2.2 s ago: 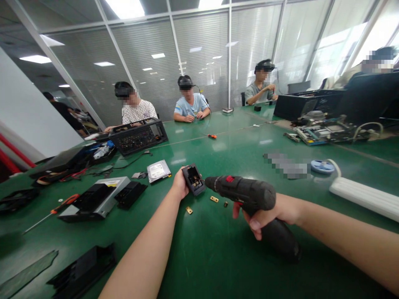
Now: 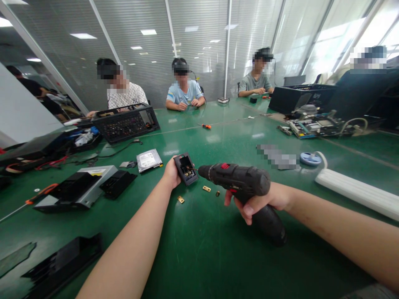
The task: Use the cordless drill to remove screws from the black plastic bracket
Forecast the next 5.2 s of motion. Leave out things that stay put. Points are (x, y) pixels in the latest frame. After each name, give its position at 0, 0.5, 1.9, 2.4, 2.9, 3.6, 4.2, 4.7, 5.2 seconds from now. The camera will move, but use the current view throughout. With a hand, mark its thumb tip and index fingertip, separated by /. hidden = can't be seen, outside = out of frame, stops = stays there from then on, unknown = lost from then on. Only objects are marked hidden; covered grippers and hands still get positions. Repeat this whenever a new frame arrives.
black and red cordless drill: (243, 182) (242, 181) (241, 183) (240, 183) (240, 184) (240, 184) (238, 188) (234, 199) (233, 201)
right hand: (247, 217)/(226, 204) (247, 217)/(227, 204) (245, 220)/(224, 202) (243, 220)/(218, 194) (243, 222)/(225, 204) (244, 221)/(224, 204) (244, 230)/(217, 197) (240, 245)/(219, 209) (238, 240)/(222, 216)

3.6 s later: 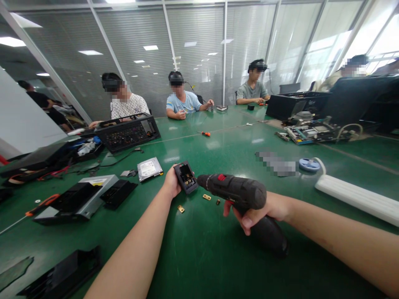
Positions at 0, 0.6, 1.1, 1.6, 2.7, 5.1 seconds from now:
black and red cordless drill: (240, 193) (237, 196) (234, 208) (233, 210) (227, 204) (211, 193)
black plastic bracket: (186, 179) (187, 178) (187, 180) (187, 180) hidden (188, 167)
right hand: (245, 232)/(225, 214) (244, 241)/(217, 206) (241, 257)/(220, 219) (238, 252)/(223, 226) (252, 251)/(223, 219) (203, 232)/(198, 176)

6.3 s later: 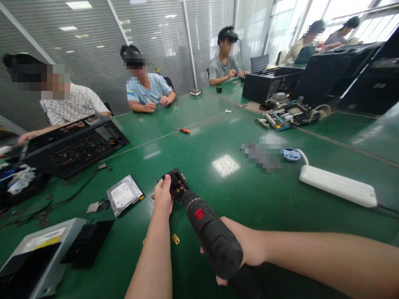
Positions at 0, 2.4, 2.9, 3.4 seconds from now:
black and red cordless drill: (214, 236) (223, 230) (227, 228) (223, 231)
right hand: outside/(208, 264) outside/(219, 266) outside/(218, 260) outside/(220, 274)

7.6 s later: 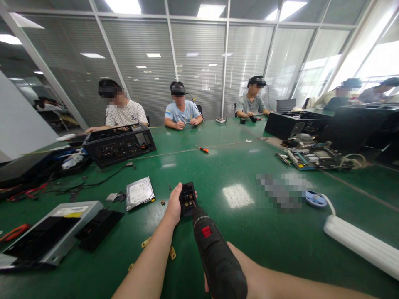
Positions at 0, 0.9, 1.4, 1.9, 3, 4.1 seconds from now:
black and red cordless drill: (217, 257) (228, 246) (232, 235) (230, 237) stops
right hand: outside/(207, 283) outside/(214, 275) (243, 298)/(217, 268) outside/(215, 266) outside/(215, 269) outside/(215, 266)

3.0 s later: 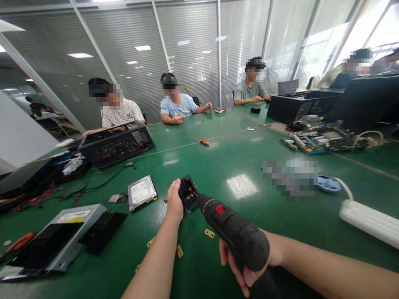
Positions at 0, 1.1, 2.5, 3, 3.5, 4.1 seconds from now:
right hand: outside/(224, 266) outside/(224, 264) outside/(226, 265) outside/(225, 264) outside/(224, 265) (254, 293)/(224, 265)

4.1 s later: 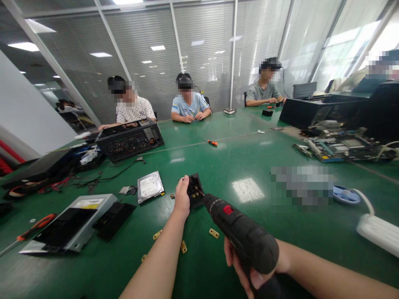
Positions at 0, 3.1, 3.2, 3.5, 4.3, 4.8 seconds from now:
right hand: (257, 296)/(226, 264) outside/(225, 266) outside/(225, 266) outside/(225, 265) outside/(222, 263) outside/(218, 264)

